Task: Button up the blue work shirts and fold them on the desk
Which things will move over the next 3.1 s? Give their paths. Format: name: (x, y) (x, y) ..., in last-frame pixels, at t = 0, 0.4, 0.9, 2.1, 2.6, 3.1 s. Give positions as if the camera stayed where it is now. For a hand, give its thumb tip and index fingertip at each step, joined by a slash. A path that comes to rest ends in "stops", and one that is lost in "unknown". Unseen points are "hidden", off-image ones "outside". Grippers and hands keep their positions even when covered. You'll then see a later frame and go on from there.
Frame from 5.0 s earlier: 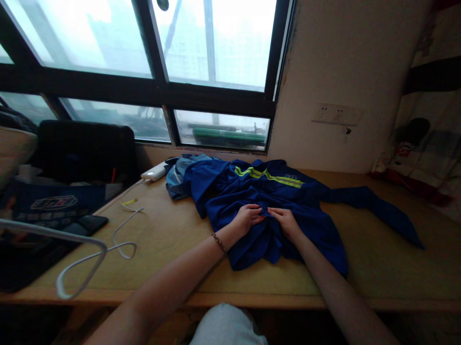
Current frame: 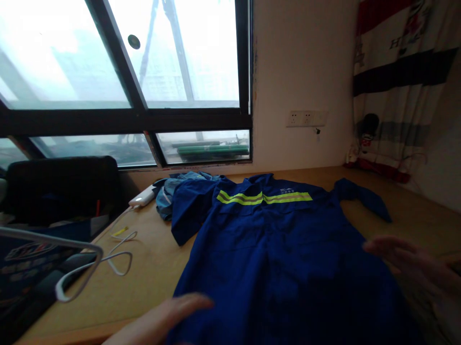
dark blue work shirt with reflective stripe: (270, 244) (268, 239) (270, 241) (264, 239) stops
left hand: (212, 309)/(221, 279) (251, 208)/(246, 200) (259, 207)/(253, 206) (247, 201)/(242, 193) (212, 191)/(199, 184) (189, 185)/(183, 186)
right hand: (360, 233)/(348, 232) (284, 207)/(288, 199) (296, 209)/(294, 200) (258, 202)/(259, 197) (257, 205)/(257, 197) (258, 202)/(260, 194)

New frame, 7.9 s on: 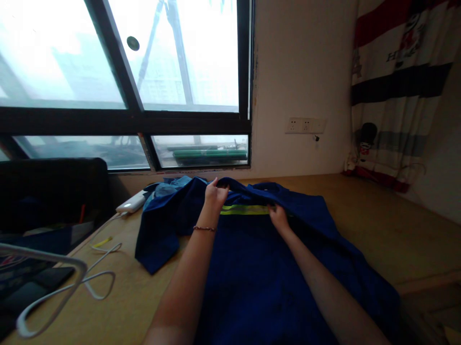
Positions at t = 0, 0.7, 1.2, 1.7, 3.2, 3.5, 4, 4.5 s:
left hand: (221, 179)/(225, 176) (265, 217)/(267, 215) (269, 216)/(268, 216) (269, 213)/(266, 214) (266, 215)/(265, 209) (268, 215)/(271, 213) (246, 209)/(247, 200) (215, 216)/(219, 208)
right hand: (269, 207)/(265, 203) (269, 219)/(273, 218) (273, 211)/(271, 213) (270, 212)/(270, 212) (272, 214)/(268, 208) (274, 214)/(270, 210) (290, 210)/(288, 198) (286, 221)/(283, 218)

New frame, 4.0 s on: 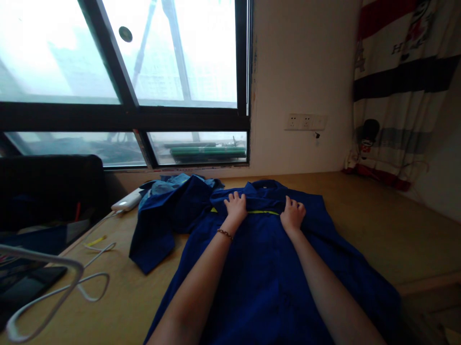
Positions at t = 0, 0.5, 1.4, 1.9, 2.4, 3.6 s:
left hand: (244, 208)/(244, 198) (212, 215)/(216, 206) (157, 197)/(138, 198) (190, 194)/(168, 194) (249, 192)/(246, 174) (274, 242)/(276, 247)
right hand: (289, 209)/(287, 197) (284, 220)/(281, 217) (286, 209)/(294, 207) (286, 209)/(294, 207) (285, 196)/(279, 196) (304, 199)/(297, 199)

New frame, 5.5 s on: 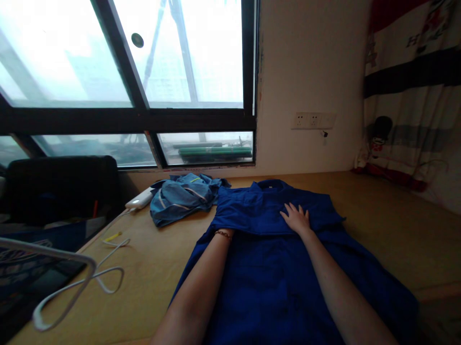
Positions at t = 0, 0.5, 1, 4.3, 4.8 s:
dark blue work shirt with reflective stripe: (275, 249) (275, 250) (275, 250) (285, 227) (290, 233)
right hand: (282, 212)/(285, 205) (283, 212)/(286, 205) (282, 212)/(285, 205) (350, 207)/(353, 207) unknown

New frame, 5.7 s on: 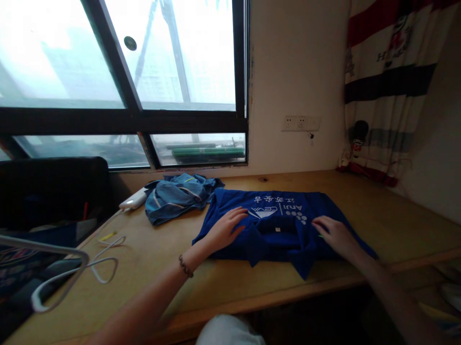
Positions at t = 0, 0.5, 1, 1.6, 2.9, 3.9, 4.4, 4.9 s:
dark blue work shirt with reflective stripe: (277, 226) (276, 224) (276, 225) (290, 231) (307, 243) hidden hidden (345, 213)
left hand: (242, 228)/(249, 218) (261, 230)/(264, 219) (271, 244)/(274, 231) (263, 237)/(264, 221) (294, 303)/(305, 272) (292, 310)/(306, 283) stops
right hand: (314, 229)/(309, 227) (282, 233)/(279, 219) (284, 230)/(282, 220) (285, 237)/(297, 226) (304, 272)/(307, 255) unknown

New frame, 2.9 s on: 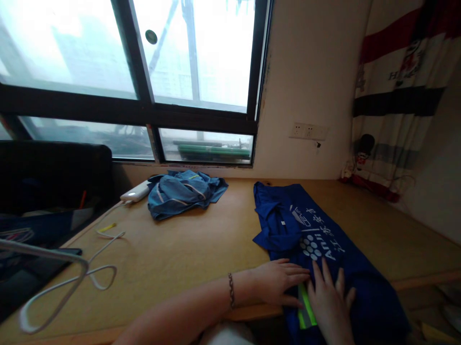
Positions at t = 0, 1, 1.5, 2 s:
dark blue work shirt with reflective stripe: (317, 251) hidden hidden (354, 224)
left hand: (306, 313)/(317, 282) (305, 320)/(318, 293) stops

